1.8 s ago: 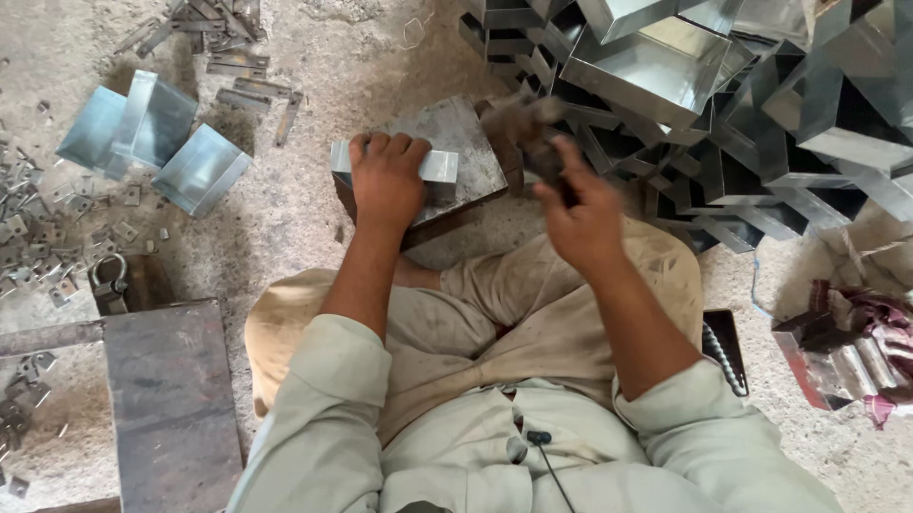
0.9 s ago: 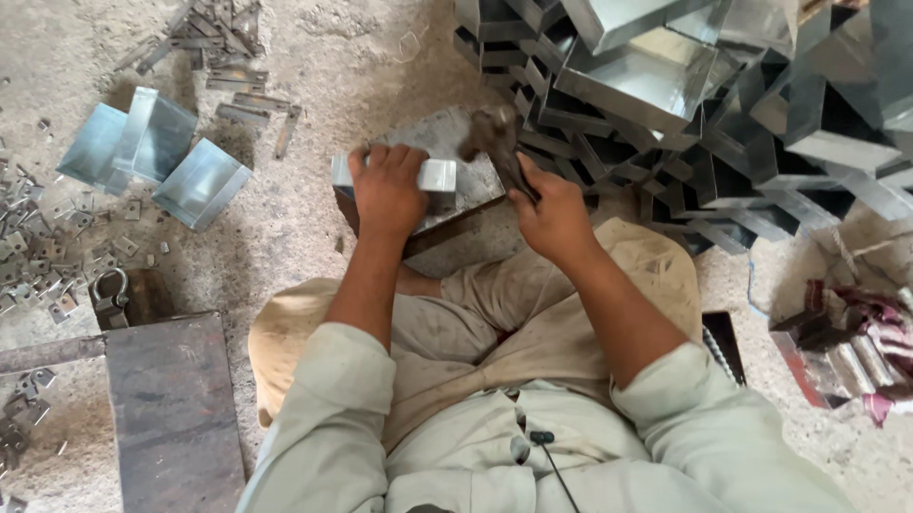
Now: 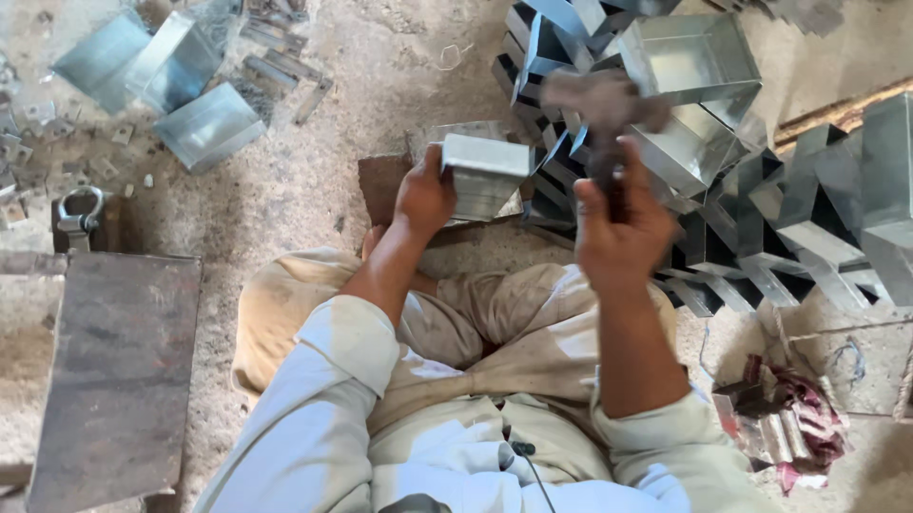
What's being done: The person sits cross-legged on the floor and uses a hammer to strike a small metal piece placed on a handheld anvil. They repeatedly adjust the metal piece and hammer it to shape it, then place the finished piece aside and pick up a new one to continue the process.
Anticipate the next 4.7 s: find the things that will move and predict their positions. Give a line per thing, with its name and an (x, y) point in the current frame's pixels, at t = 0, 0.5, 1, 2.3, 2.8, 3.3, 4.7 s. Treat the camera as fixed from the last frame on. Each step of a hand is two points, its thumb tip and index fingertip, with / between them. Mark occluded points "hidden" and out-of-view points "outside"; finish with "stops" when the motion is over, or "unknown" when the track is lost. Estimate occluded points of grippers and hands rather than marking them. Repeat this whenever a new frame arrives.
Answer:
hammer: (609, 135) (567, 172) (590, 167) (545, 190) (550, 188) (530, 186) (536, 190)
small sheet-metal tray: (485, 174) (448, 179) (431, 182) (411, 186) (402, 184) (400, 173) (406, 221)
left hand: (448, 168)/(444, 154) (437, 168)/(438, 146) (432, 173)/(434, 149) (448, 176)/(458, 171) (444, 185)/(456, 171) (460, 192)/(427, 139) (443, 203)/(410, 170)
right hand: (581, 181)/(626, 139) (584, 205)/(591, 179) (587, 206)/(602, 169) (545, 222)/(558, 186) (550, 218)/(562, 186) (534, 223)/(544, 192) (536, 223)/(552, 191)

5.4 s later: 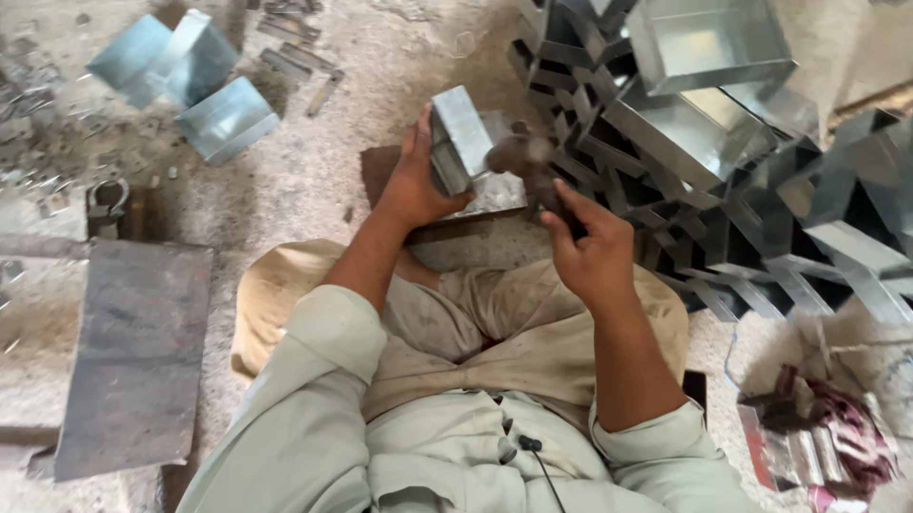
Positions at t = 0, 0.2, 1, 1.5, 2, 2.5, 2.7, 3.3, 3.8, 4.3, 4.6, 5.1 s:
hammer: (538, 181) (550, 185) (532, 203) (529, 201) (527, 205) (521, 205) (511, 211) (534, 218) stops
small sheet-metal tray: (456, 140) (460, 137) (220, 68) stops
small sheet-metal tray: (709, 41) (709, 41) (709, 41) (709, 41) (709, 41) (709, 41) (709, 41) (709, 41) (774, 48) (629, 135) (474, 241) (490, 214)
square steel anvil block on rusty base: (468, 167) (468, 167) (468, 167) (480, 166) (491, 163) (474, 167) (465, 170) (462, 181) (485, 184) stops
left hand: (471, 199)/(423, 101) (461, 196)/(416, 101) (439, 156)/(389, 140) (397, 154)/(373, 163) (402, 133)/(391, 145) (374, 145)/(370, 161) (364, 145)/(356, 160) (367, 167)/(345, 161) (411, 267)/(376, 261) (419, 180)/(458, 197) (445, 218)/(447, 214) (445, 194)/(426, 171)
right hand: (554, 212)/(572, 178) (553, 217)/(564, 187) (529, 222)/(543, 191) (532, 202)/(549, 183) (548, 185)/(553, 171) (520, 201)/(536, 165) (510, 211)/(525, 175) (510, 203)/(528, 178) (668, 95)/(703, 67) (600, 225)/(599, 220) (519, 293)/(509, 289) (535, 256)/(563, 204)

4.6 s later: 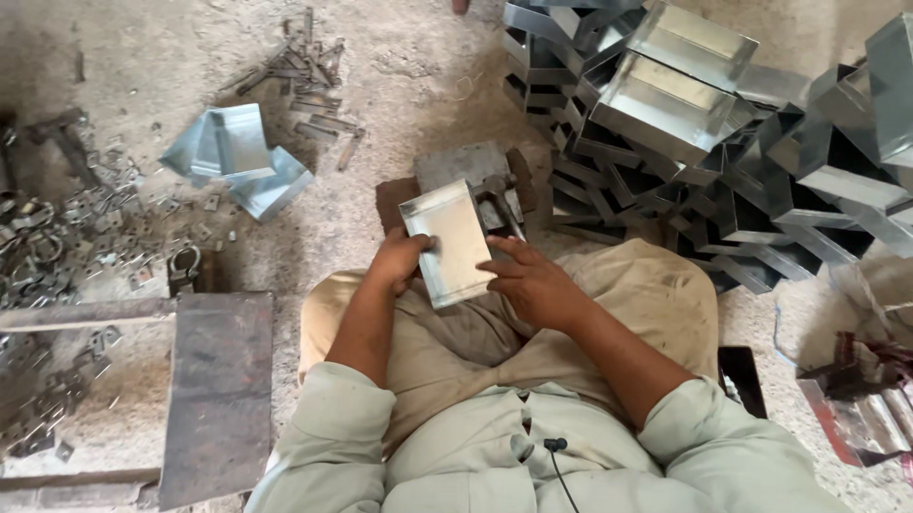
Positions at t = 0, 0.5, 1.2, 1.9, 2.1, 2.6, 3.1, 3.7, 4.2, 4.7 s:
hammer: (505, 211) (505, 211) (509, 234) (499, 236) (502, 239) (569, 193) (480, 117) (425, 157) (441, 169) (683, 134)
small sheet-metal tray: (448, 244) (461, 220) (411, 223) (411, 226) (412, 224) (456, 195) (472, 183) (471, 180) (472, 185) (423, 207)
left hand: (431, 235)/(435, 232) (424, 210)/(407, 194) (370, 220)/(375, 216) (376, 223)/(378, 218) (378, 223)/(378, 218) (430, 200)/(423, 179) (452, 189)/(447, 175) (452, 192)/(443, 171) (450, 195)/(443, 177) (436, 209)/(445, 190)
right hand: (500, 288)/(489, 285) (518, 259)/(539, 208) (512, 265)/(531, 222) (509, 276)/(524, 231) (509, 272)/(528, 230) (571, 242)/(595, 201) (504, 160)/(513, 135) (465, 190)/(456, 149) (480, 206)/(475, 166) (639, 194)/(651, 187)

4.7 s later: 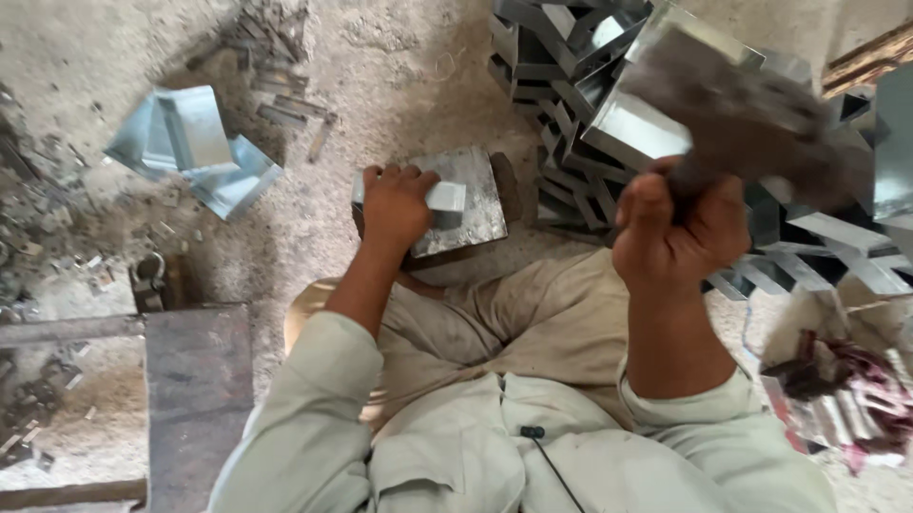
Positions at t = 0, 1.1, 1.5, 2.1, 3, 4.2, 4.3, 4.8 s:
hammer: (720, 143) (508, 187) (511, 212) (536, 195) (492, 187) (508, 200) (513, 219) (517, 224)
small sheet-metal tray: (412, 200) (411, 192) (427, 197) (431, 155) (428, 156) (410, 224) (410, 196) (401, 184)
left hand: (424, 196)/(433, 175) (420, 194)/(431, 172) (445, 199)/(419, 155) (454, 213)/(383, 128) (452, 211)/(393, 128) (417, 228)/(384, 167) (417, 234)/(388, 153) (415, 216)/(404, 156)
right hand: (653, 193)/(663, 182) (513, 217)/(519, 185) (518, 237)/(523, 206) (531, 220)/(543, 187) (498, 220)/(508, 185) (510, 226)/(514, 201) (514, 235)/(510, 226) (510, 234)/(512, 242)

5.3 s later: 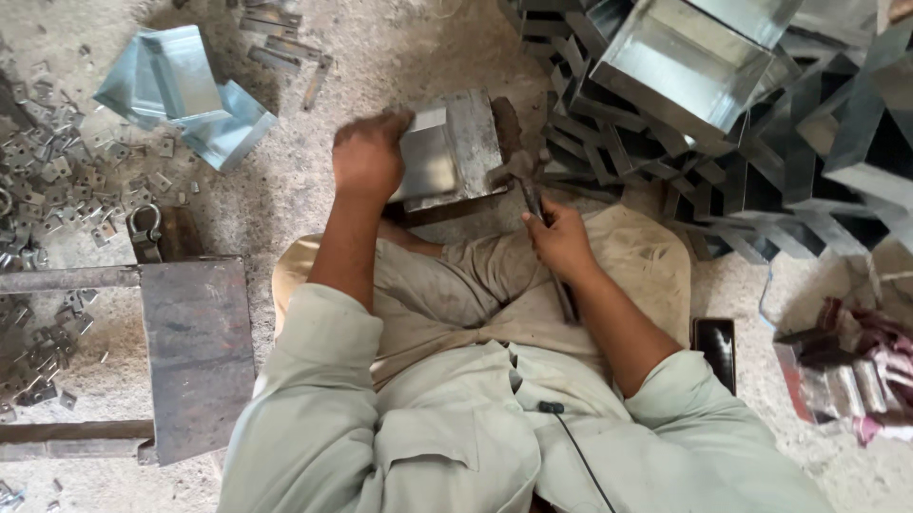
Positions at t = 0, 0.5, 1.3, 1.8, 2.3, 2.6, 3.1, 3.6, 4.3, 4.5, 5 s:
hammer: (531, 197) (590, 98) (545, 66) (526, 19) (464, 66) (473, 112) (461, 125) (588, 73) (546, 87) (514, 116) (546, 148)
small sheet-metal tray: (414, 157) (420, 150) (479, 130) (491, 126) (497, 130) (490, 126) (486, 126) (457, 141) (430, 143) (434, 147) (436, 134)
left hand: (396, 132)/(408, 115) (424, 142)/(431, 126) (442, 136)/(434, 124) (452, 143)/(441, 120) (455, 150)/(446, 121) (454, 145)/(441, 118) (451, 141)/(438, 116) (423, 139)/(419, 121) (406, 143)/(389, 120) (408, 145)/(397, 125) (399, 141)/(396, 111)
right hand: (523, 212)/(525, 209) (565, 134)/(601, 86) (535, 131)/(568, 73) (526, 97)/(554, 42) (477, 124)/(481, 85) (483, 144)/(484, 105) (481, 158)/(475, 119) (584, 132)/(600, 117) (543, 144)/(557, 105) (525, 159)/(535, 117) (547, 178)/(561, 138)

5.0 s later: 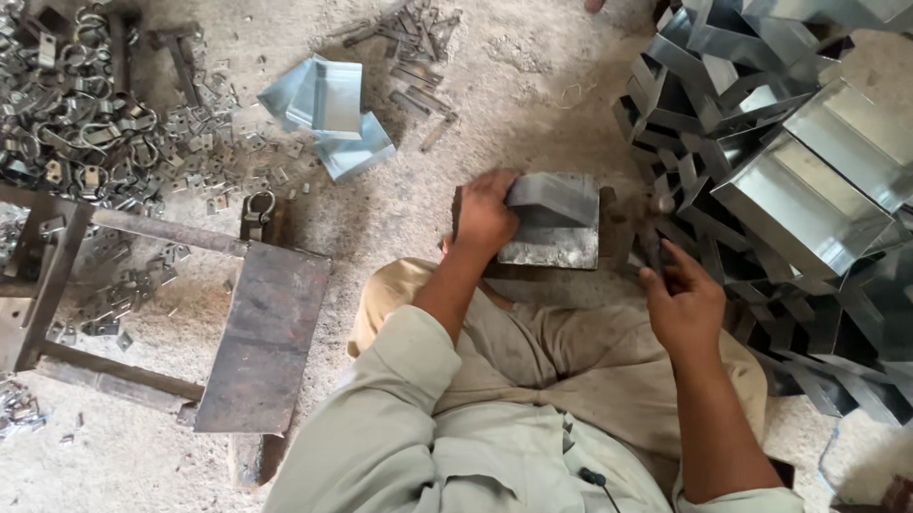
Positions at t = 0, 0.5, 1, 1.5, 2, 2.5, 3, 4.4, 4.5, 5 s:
hammer: (649, 239) (638, 208) (601, 244) (599, 253) (604, 253) (642, 243) (592, 227) (590, 225) (609, 221) (618, 278)
small sheet-metal tray: (545, 201) (511, 212) (507, 215) (513, 210) (519, 211) (538, 192) (540, 190) (508, 243) (513, 238) (527, 205)
left hand: (510, 198)/(517, 173) (517, 200)/(531, 193) (511, 206)/(526, 193) (528, 253)/(517, 177) (522, 255)/(525, 175) (543, 245)/(511, 155) (544, 244)/(521, 154) (529, 223)/(499, 189) (529, 227)/(502, 187) (533, 247)/(528, 172)
right hand: (643, 266)/(665, 235) (626, 241)/(649, 217) (600, 270)/(615, 251) (595, 278)/(612, 254) (598, 277)/(612, 254) (627, 262)/(645, 242) (592, 259)/(614, 226) (589, 248)/(603, 223) (599, 248)/(616, 222) (609, 280)/(616, 273)

